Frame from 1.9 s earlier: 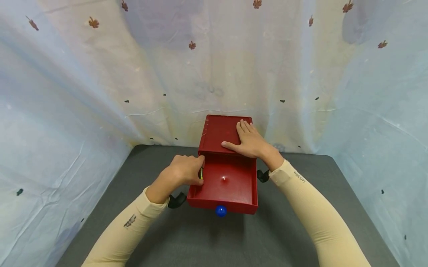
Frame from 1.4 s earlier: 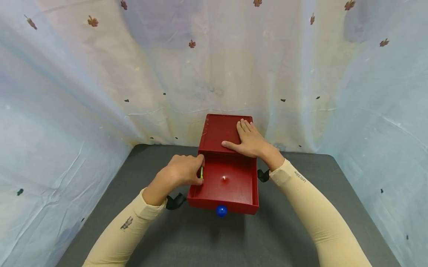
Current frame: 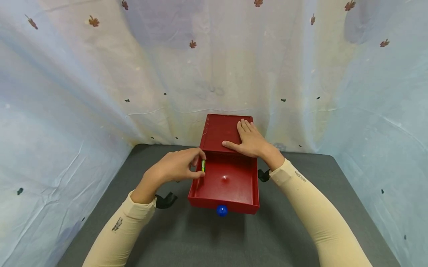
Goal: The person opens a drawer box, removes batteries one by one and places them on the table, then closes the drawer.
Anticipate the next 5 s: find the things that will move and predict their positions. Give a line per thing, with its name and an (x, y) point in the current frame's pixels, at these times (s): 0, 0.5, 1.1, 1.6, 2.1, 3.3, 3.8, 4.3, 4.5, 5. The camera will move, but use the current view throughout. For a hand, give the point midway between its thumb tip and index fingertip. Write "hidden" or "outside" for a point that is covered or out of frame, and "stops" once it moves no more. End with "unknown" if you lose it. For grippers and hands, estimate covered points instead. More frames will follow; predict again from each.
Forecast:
green battery: (203, 166) (202, 164) (194, 158) (185, 159) (178, 161) (173, 173) (175, 175) stops
left hand: (200, 169) (199, 167) (191, 160) (183, 161) (176, 163) (170, 174) stops

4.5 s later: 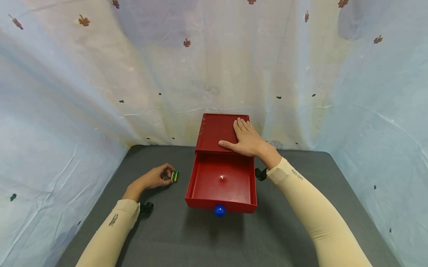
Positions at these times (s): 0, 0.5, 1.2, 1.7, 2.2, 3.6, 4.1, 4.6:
left hand: (170, 177) (169, 177) (166, 176) (167, 177) (172, 182) (197, 215) (206, 224) (215, 227)

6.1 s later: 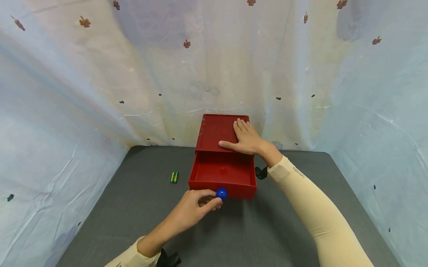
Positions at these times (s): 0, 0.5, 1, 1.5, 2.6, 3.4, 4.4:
red drawer with blue knob: (223, 176) (224, 172) (224, 168) (224, 165) (224, 159) stops
left hand: (219, 202) (220, 193) (222, 184) (222, 176) (222, 168) (217, 173) (217, 183)

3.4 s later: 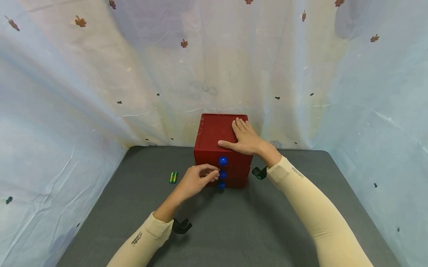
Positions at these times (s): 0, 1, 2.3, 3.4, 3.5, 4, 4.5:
left hand: (216, 173) (217, 183) (220, 179) (222, 180) (222, 181) (221, 184) (221, 188)

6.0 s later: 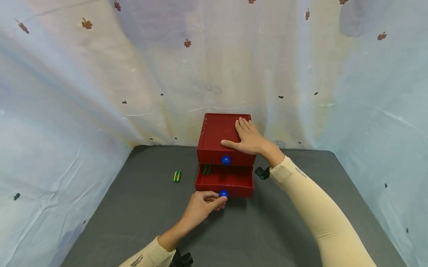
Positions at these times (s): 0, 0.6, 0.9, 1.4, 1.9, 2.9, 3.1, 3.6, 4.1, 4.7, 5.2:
red drawer with blue knob: (225, 182) (224, 185) (224, 187) (225, 188) (224, 190) stops
left hand: (223, 200) (223, 208) (223, 210) (223, 214) (223, 219) (223, 226) (224, 227) (223, 228) (222, 234) (218, 232) (212, 216)

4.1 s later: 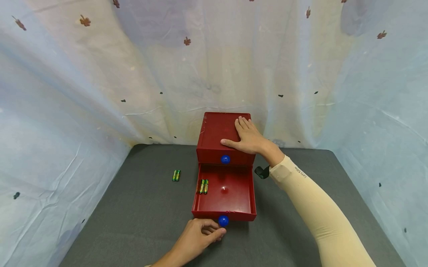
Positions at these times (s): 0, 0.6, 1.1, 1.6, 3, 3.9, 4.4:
left hand: (222, 233) (218, 231) (212, 215) (209, 197) (206, 186) stops

